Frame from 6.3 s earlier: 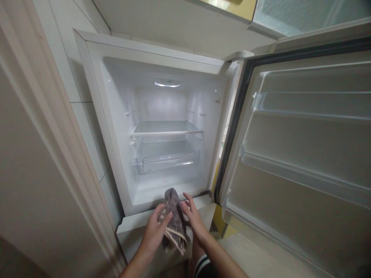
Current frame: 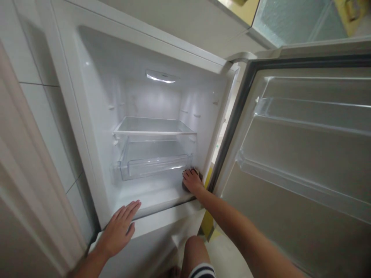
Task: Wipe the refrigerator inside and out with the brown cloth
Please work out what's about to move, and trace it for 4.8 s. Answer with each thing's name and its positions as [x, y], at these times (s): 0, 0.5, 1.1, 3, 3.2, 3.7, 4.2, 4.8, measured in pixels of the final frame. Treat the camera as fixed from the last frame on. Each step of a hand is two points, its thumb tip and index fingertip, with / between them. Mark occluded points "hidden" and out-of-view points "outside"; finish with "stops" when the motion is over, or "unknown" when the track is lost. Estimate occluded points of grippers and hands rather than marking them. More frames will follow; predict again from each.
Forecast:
brown patterned cloth: [191, 179] [181, 189] [165, 210] hidden [204, 216] [167, 188] [138, 216] [159, 187]
clear plastic drawer: [154, 160] [154, 160] [154, 160] [156, 217] [155, 215] [153, 213] [156, 211] [157, 213]
left hand: [131, 221]/[141, 204] [130, 221]/[141, 203] [154, 176]/[156, 164] [146, 272]/[158, 250] [144, 267]/[157, 245] [150, 264]/[153, 250] [150, 257]/[150, 246] [152, 259]/[152, 253]
right hand: [185, 181]/[182, 181] [172, 190]/[172, 184] [160, 219]/[156, 204] unknown

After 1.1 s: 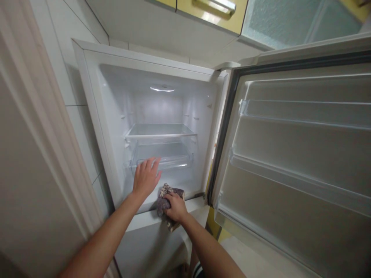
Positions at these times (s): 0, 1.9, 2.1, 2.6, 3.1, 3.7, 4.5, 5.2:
brown patterned cloth: [169, 204] hidden [199, 206] [171, 186] [146, 208] [164, 184] [150, 193] [173, 195]
clear plastic drawer: [160, 156] [160, 208] [159, 207] [158, 206] [161, 204] [162, 206] [165, 200] [164, 199]
left hand: [157, 173]/[159, 162] [151, 251]/[162, 236] [150, 248]/[161, 232] [155, 248]/[159, 237] [156, 242]/[156, 233] [157, 244]/[157, 240] [163, 234]/[158, 228] [176, 206]/[180, 191]

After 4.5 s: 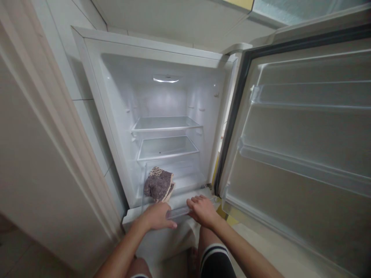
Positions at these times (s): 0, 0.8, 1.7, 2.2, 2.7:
brown patterned cloth: [159, 185] [181, 187] [183, 175] [159, 179] [155, 198]
left hand: [174, 223]/[168, 217] [184, 197]/[187, 182] [189, 178]/[191, 168] [162, 178]/[164, 169] [163, 194]/[162, 189]
right hand: [188, 218]/[189, 209] [183, 213]/[188, 205] [182, 220]/[187, 211] [180, 216]/[187, 207] [177, 215]/[186, 207]

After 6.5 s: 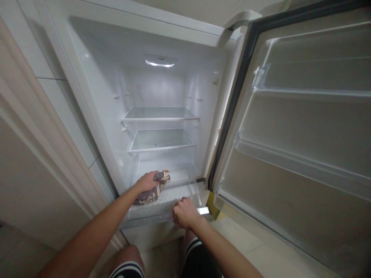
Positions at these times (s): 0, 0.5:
brown patterned cloth: [152, 188] [150, 173]
clear plastic drawer: [163, 190] [162, 202]
left hand: [158, 183]/[161, 178] [154, 168]/[154, 163]
right hand: [173, 219]/[176, 214] [175, 235]/[180, 226]

